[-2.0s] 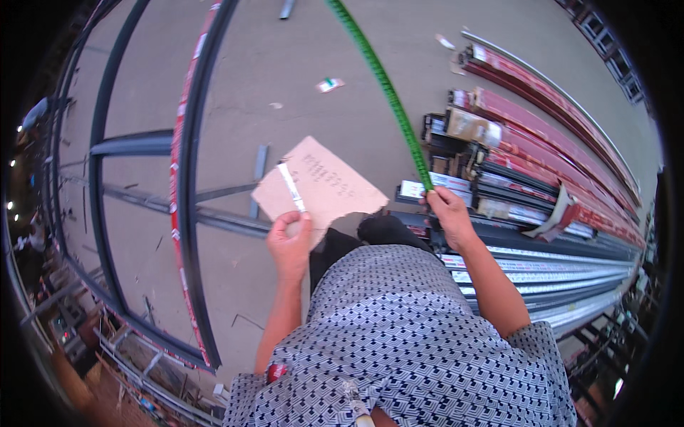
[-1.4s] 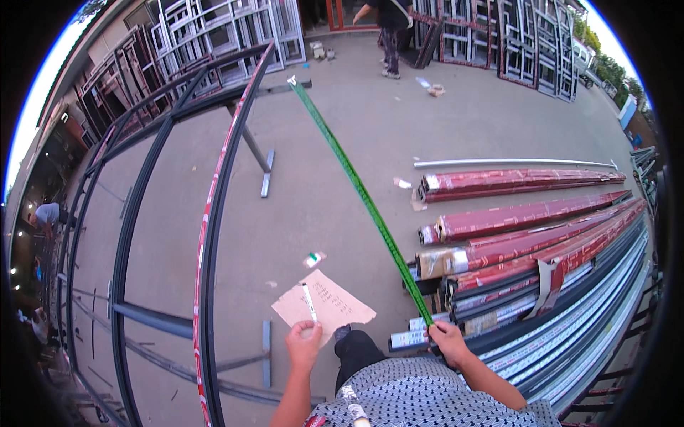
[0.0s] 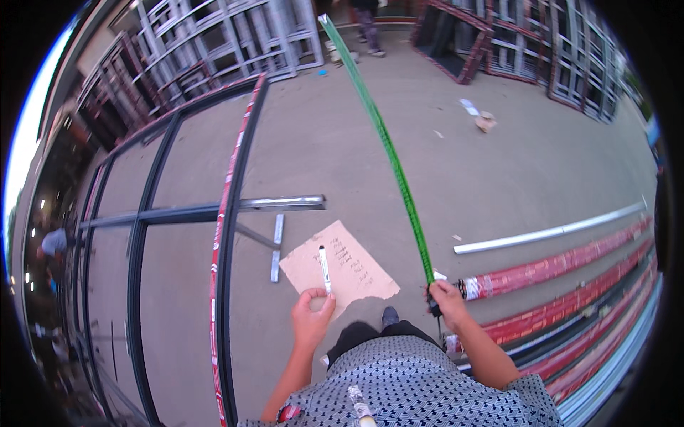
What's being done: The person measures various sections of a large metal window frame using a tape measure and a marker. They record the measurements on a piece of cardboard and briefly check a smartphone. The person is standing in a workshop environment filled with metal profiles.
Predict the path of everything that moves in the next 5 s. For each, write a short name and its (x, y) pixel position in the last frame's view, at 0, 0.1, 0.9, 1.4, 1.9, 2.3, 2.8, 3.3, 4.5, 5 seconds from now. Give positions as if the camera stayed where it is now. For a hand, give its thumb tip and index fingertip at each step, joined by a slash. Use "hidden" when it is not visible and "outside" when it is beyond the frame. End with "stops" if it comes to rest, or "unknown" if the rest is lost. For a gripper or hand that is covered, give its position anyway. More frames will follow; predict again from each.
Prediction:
green tape measure with black case: (392, 156) (375, 139) (319, 71) (279, 69) (264, 78) (241, 109) (245, 129) (258, 120) (261, 125) (255, 117)
torn cardboard with handwritten numbers: (339, 268) (331, 248) (291, 129) (277, 127) (255, 110) (251, 115) (249, 111) (215, 118) (215, 128) (215, 129)
white marker with black end: (325, 270) (317, 249) (289, 127) (272, 133) (250, 115) (248, 122) (250, 116) (217, 113) (217, 121) (216, 129)
left hand: (331, 296)/(325, 296) (326, 275)/(320, 276) (302, 139)/(297, 144) (292, 132)/(291, 138) (268, 114)/(267, 119) (264, 115)/(263, 119) (266, 104)/(266, 108) (233, 109)/(231, 113) (232, 119)/(228, 122) (231, 124)/(227, 127)
right hand: (431, 286)/(426, 290) (428, 252)/(423, 257) (380, 118)/(381, 123) (355, 86)/(356, 91) (338, 69)/(340, 73) (303, 56)/(304, 58) (269, 65)/(270, 66) (260, 72)/(260, 73) stops

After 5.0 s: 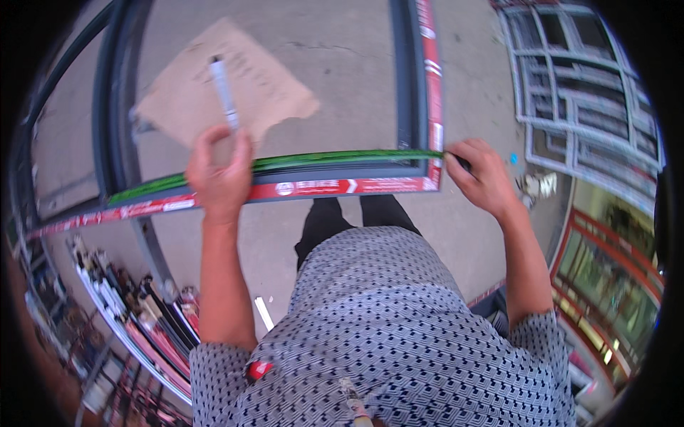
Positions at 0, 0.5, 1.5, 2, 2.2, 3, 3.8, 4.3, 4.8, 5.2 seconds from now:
green tape measure with black case: (299, 159) (323, 159) (340, 162) (339, 163) (338, 163) (334, 164) (258, 155) (189, 49) (149, 13) (139, 14)
torn cardboard with handwritten numbers: (227, 89) (232, 94) (225, 97) (225, 96) (226, 97) (223, 96) (89, 183) (107, 195) (128, 106) (132, 97)
white marker with black end: (223, 93) (209, 92) (200, 92) (202, 92) (203, 92) (201, 94) (72, 225) (99, 230) (112, 131) (117, 119)
left hand: (243, 131)/(227, 128) (233, 127)/(218, 130) (222, 126)/(208, 131) (225, 126)/(210, 131) (225, 126)/(211, 130) (222, 127)/(208, 132) (104, 219)/(106, 221) (121, 222)/(125, 221) (131, 125)/(138, 129) (134, 109)/(141, 114)
right hand: (454, 160)/(453, 156) (452, 165)/(449, 161) (447, 170)/(442, 164) (447, 172)/(443, 166) (447, 172)/(443, 165) (445, 172)/(441, 166) (384, 146)/(387, 144) (407, 55)/(412, 58) outside outside

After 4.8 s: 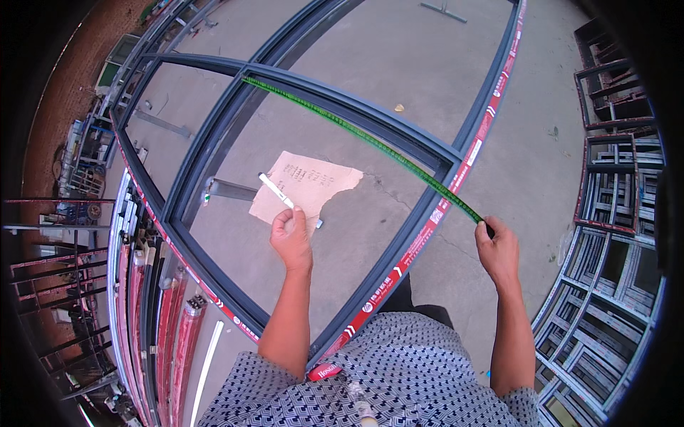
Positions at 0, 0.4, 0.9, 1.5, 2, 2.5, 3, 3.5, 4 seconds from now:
green tape measure with black case: (374, 141) (363, 120) (361, 121) (359, 121) (362, 122) (384, 133) (393, 140) (400, 138) (380, 132)
torn cardboard with handwritten numbers: (302, 190) (308, 180) (317, 173) (320, 176) (294, 129) (356, 80) (356, 79) (364, 80) (362, 80)
white marker with black end: (277, 191) (285, 182) (296, 174) (298, 176) (265, 144) (321, 82) (328, 78) stops
left hand: (296, 209)/(295, 213) (304, 196)/(304, 202) (313, 188)/(313, 194) (315, 190)/(314, 195) (280, 159)/(290, 157) (335, 100)/(341, 96) (341, 97)/(342, 94) (347, 93)/(349, 91) (345, 98)/(346, 98)
right hand: (483, 225)/(484, 228) (475, 194)/(477, 198) (473, 191)/(477, 194) (467, 189)/(469, 192) (466, 187)/(467, 191) (465, 184)/(464, 187) (470, 189)/(470, 190) (475, 189)/(475, 190) (477, 190)/(478, 191)

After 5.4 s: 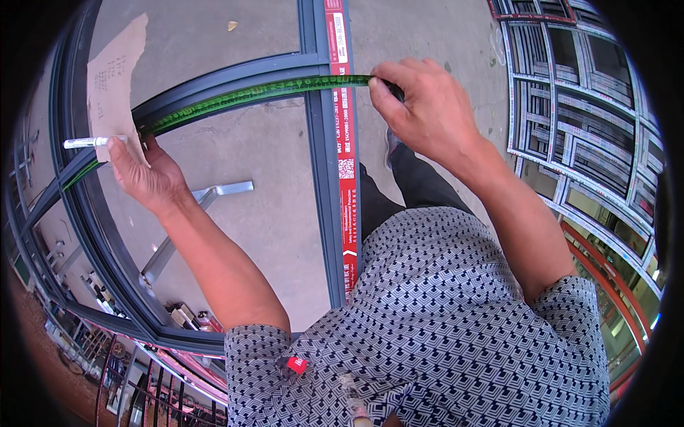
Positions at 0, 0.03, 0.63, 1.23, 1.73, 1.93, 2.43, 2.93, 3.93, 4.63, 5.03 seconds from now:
green tape measure with black case: (230, 99) (231, 99) (232, 98) (221, 97) (194, 112) (206, 133) (235, 175) (244, 177) (254, 170) (275, 193) (283, 193)
torn cardboard with handwritten numbers: (114, 91) (116, 90) (118, 88) (118, 147) (159, 270) (191, 297) (185, 293) (184, 282) (192, 259) stops
white marker with black end: (88, 142) (88, 141) (90, 139) (94, 200) (153, 302) (189, 326) (186, 323) (181, 307) (185, 285) stops
left hand: (112, 141)/(116, 128) (112, 141)/(116, 128) (116, 140)/(118, 128) (124, 202)/(121, 186) (177, 295)/(179, 291) (206, 316)/(206, 312) (203, 311)/(204, 306) (198, 296)/(202, 294) (203, 282)/(205, 279) (197, 290)/(196, 282) (199, 289)/(198, 282)
right hand: (383, 85)/(381, 81) (384, 86)/(381, 80) (383, 84)/(384, 82) (380, 80)/(382, 77) (366, 82)/(372, 79) (373, 100)/(377, 96) (381, 139)/(383, 133) (408, 161)/(408, 154) (425, 170)/(426, 163) (413, 191)/(413, 186) (413, 190)/(413, 183)

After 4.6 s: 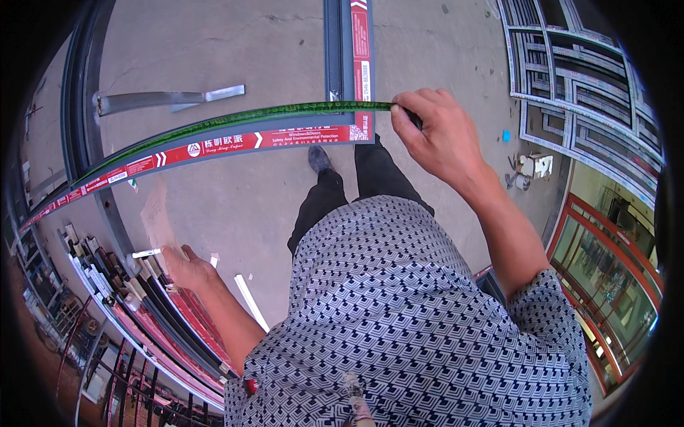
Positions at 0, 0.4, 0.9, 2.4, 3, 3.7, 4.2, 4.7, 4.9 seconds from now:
green tape measure with black case: (246, 115) (253, 113) (256, 114) (229, 88) (214, 107) (216, 120) (254, 113) stops
torn cardboard with handwritten numbers: (158, 217) (160, 215) (159, 213) (130, 239) (111, 202) (112, 201) (97, 184) (101, 153) (104, 150)
white marker with black end: (147, 253) (149, 253) (149, 251) (131, 288) (103, 245) (105, 242) (87, 237) (83, 210) (86, 207)
left hand: (162, 251)/(163, 245) (165, 251)/(166, 246) (165, 250)/(165, 245) (156, 276)/(153, 268) (128, 240)/(130, 231) (128, 235)/(130, 232) (111, 236)/(110, 223) (107, 213)/(106, 196) (109, 210)/(108, 193)
right hand: (402, 113)/(401, 110) (402, 112)/(402, 108) (403, 113)/(403, 109) (417, 75)/(417, 77) (417, 96)/(418, 93) (411, 108)/(412, 104) (405, 109)/(405, 108) stops

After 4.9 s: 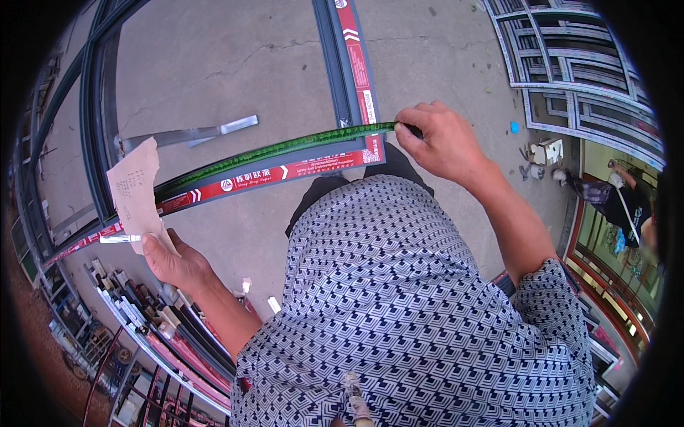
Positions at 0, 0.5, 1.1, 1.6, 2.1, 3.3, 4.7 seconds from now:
green tape measure with black case: (273, 149) (272, 150) (249, 158) (143, 94) (152, 149) (101, 168) (142, 133)
torn cardboard with handwritten numbers: (135, 189) (141, 176) (182, 142) (227, 109) (282, 86) (222, 92) (235, 102)
white marker with black end: (121, 239) (122, 226) (143, 186) (186, 146) (247, 116) (189, 129) (271, 102)
left hand: (144, 241)/(141, 227) (148, 231)/(147, 217) (178, 196)/(176, 192) (229, 171)/(220, 169) (288, 154)/(270, 148) (241, 164)/(223, 162) (285, 158)/(271, 152)
right hand: (405, 129)/(405, 126) (404, 130)/(404, 128) (400, 132)/(403, 131) (394, 124)/(391, 119) (354, 143)/(343, 128) (300, 210)/(296, 195) (253, 109)/(270, 112)

